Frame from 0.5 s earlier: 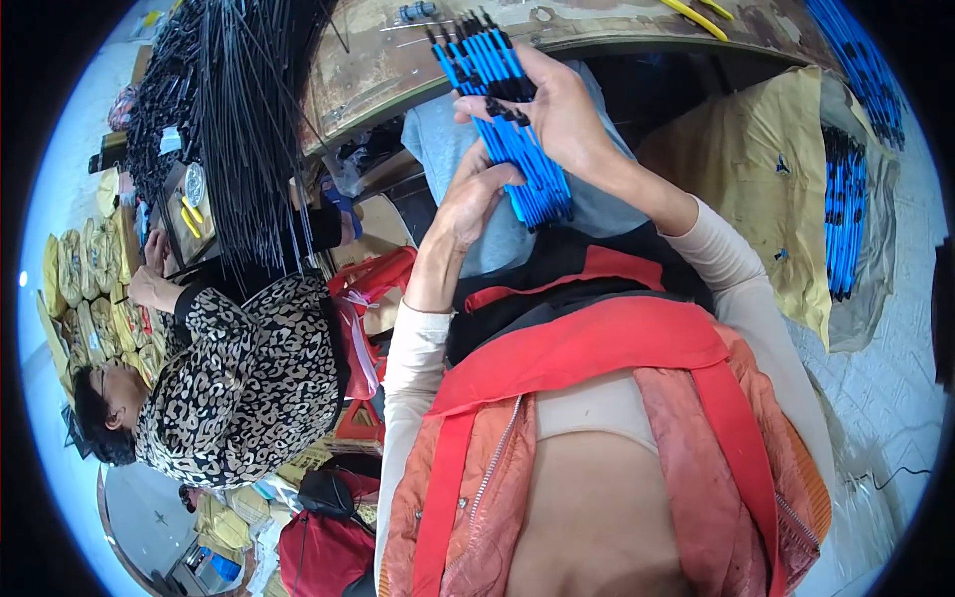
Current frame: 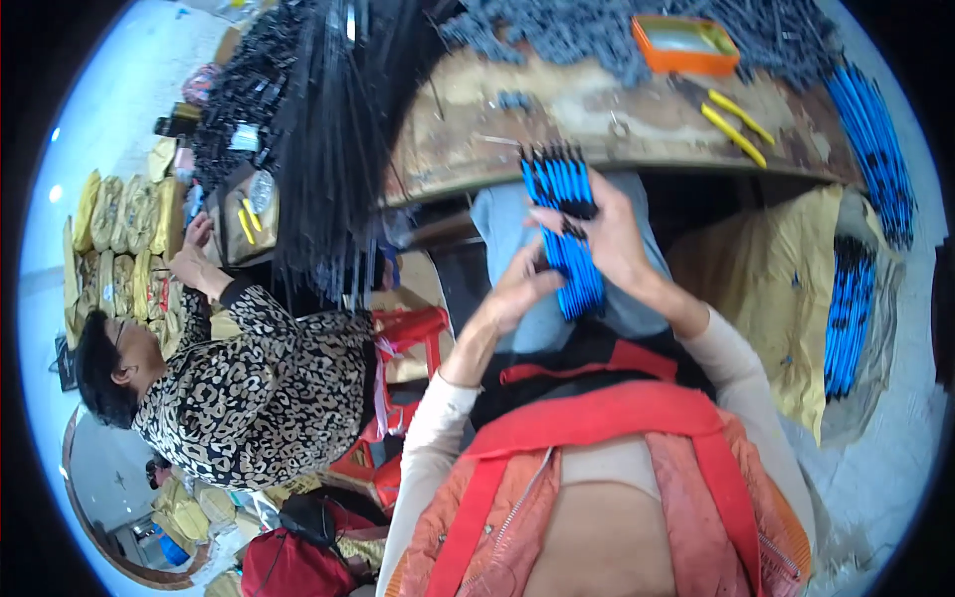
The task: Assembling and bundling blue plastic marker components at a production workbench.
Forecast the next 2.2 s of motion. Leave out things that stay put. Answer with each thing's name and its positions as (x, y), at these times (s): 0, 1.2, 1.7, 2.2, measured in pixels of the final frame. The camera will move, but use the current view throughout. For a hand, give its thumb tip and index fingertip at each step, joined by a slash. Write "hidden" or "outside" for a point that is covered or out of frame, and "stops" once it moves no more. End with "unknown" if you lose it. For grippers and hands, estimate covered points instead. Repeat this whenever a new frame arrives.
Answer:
bundle of blue rods with black tips: (564, 231) (582, 217) (577, 214) hidden
small gray plastic sleeve: (515, 101) (525, 119) stops
short thin metal wire: (501, 140) hidden (527, 123) hidden
left hand: (559, 278)/(569, 240) (506, 120)/(513, 97) stops
right hand: (545, 212)/(548, 177) (557, 192)/(551, 172) (553, 190)/(548, 172) unknown

